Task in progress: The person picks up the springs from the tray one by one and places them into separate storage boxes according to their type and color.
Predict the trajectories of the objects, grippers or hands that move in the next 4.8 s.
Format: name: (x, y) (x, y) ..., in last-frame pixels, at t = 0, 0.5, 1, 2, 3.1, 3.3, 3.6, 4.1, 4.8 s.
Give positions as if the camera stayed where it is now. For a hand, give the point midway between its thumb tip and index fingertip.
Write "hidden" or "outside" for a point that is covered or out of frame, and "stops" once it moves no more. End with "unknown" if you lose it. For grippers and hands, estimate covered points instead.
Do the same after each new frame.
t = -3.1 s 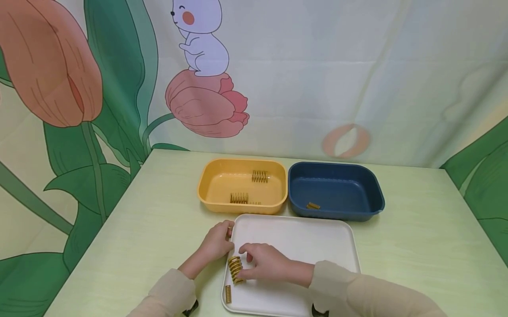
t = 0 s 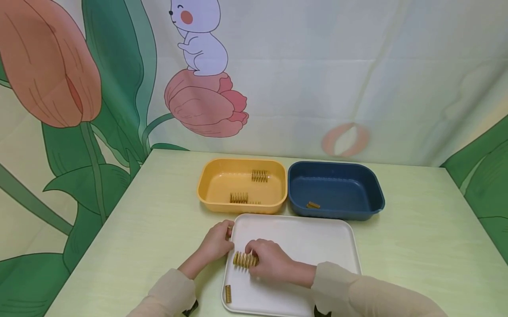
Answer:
large gold coil spring: (245, 261) (246, 253) (247, 246) (251, 231) (257, 209) (258, 208) (257, 204) (257, 199) (256, 194)
right hand: (244, 250) (246, 243) (247, 237) (249, 224) (253, 205) (254, 203) (254, 200) (254, 195) (252, 190)

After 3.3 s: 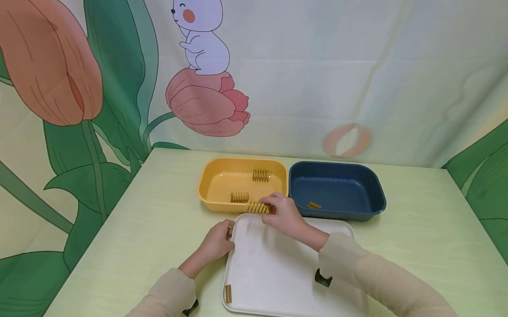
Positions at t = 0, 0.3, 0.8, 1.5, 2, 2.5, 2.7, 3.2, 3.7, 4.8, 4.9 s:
large gold coil spring: (259, 208) (258, 204) (258, 199) (257, 194) (254, 189) (254, 185) (255, 184) (255, 184) (252, 181) stops
right hand: (255, 203) (255, 200) (255, 195) (253, 190) (251, 186) (251, 183) (251, 183) (251, 182) (249, 179) stops

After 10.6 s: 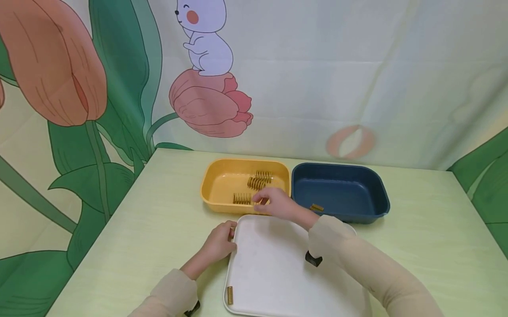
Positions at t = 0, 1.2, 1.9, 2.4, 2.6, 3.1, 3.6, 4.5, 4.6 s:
right hand: (248, 200) (248, 224) (247, 238) (246, 246) (245, 249) (243, 256) (240, 263) (233, 273) (233, 274)

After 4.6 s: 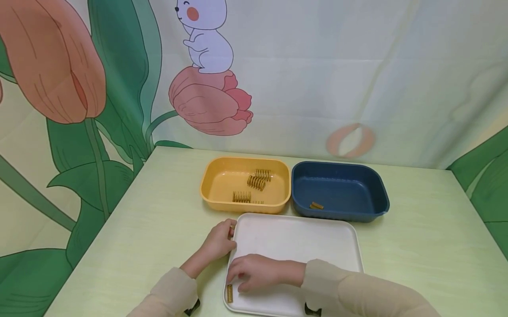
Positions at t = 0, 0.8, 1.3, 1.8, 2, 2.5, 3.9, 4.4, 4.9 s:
small thin gold spring: (230, 293) (230, 293) (233, 294) (235, 292) (235, 289) (236, 284) (248, 253) (253, 244) (258, 233)
right hand: (233, 272) (232, 274) (234, 272) (237, 271) (237, 270) (238, 264) (247, 241) (252, 233) (256, 224)

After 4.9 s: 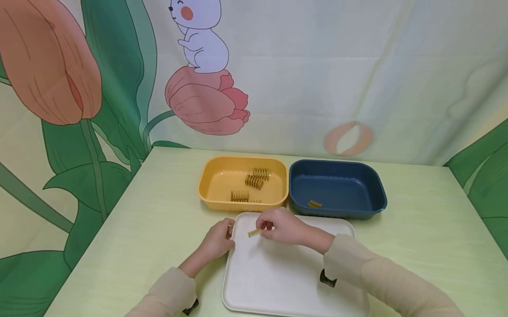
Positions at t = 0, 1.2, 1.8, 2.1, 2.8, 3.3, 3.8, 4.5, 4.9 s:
small thin gold spring: (256, 232) (266, 212) (275, 205) (280, 202) (288, 196) (293, 192) (295, 189) (298, 185) (300, 185)
right hand: (254, 224) (262, 207) (270, 201) (274, 198) (282, 193) (284, 190) (287, 187) (290, 183) (291, 183)

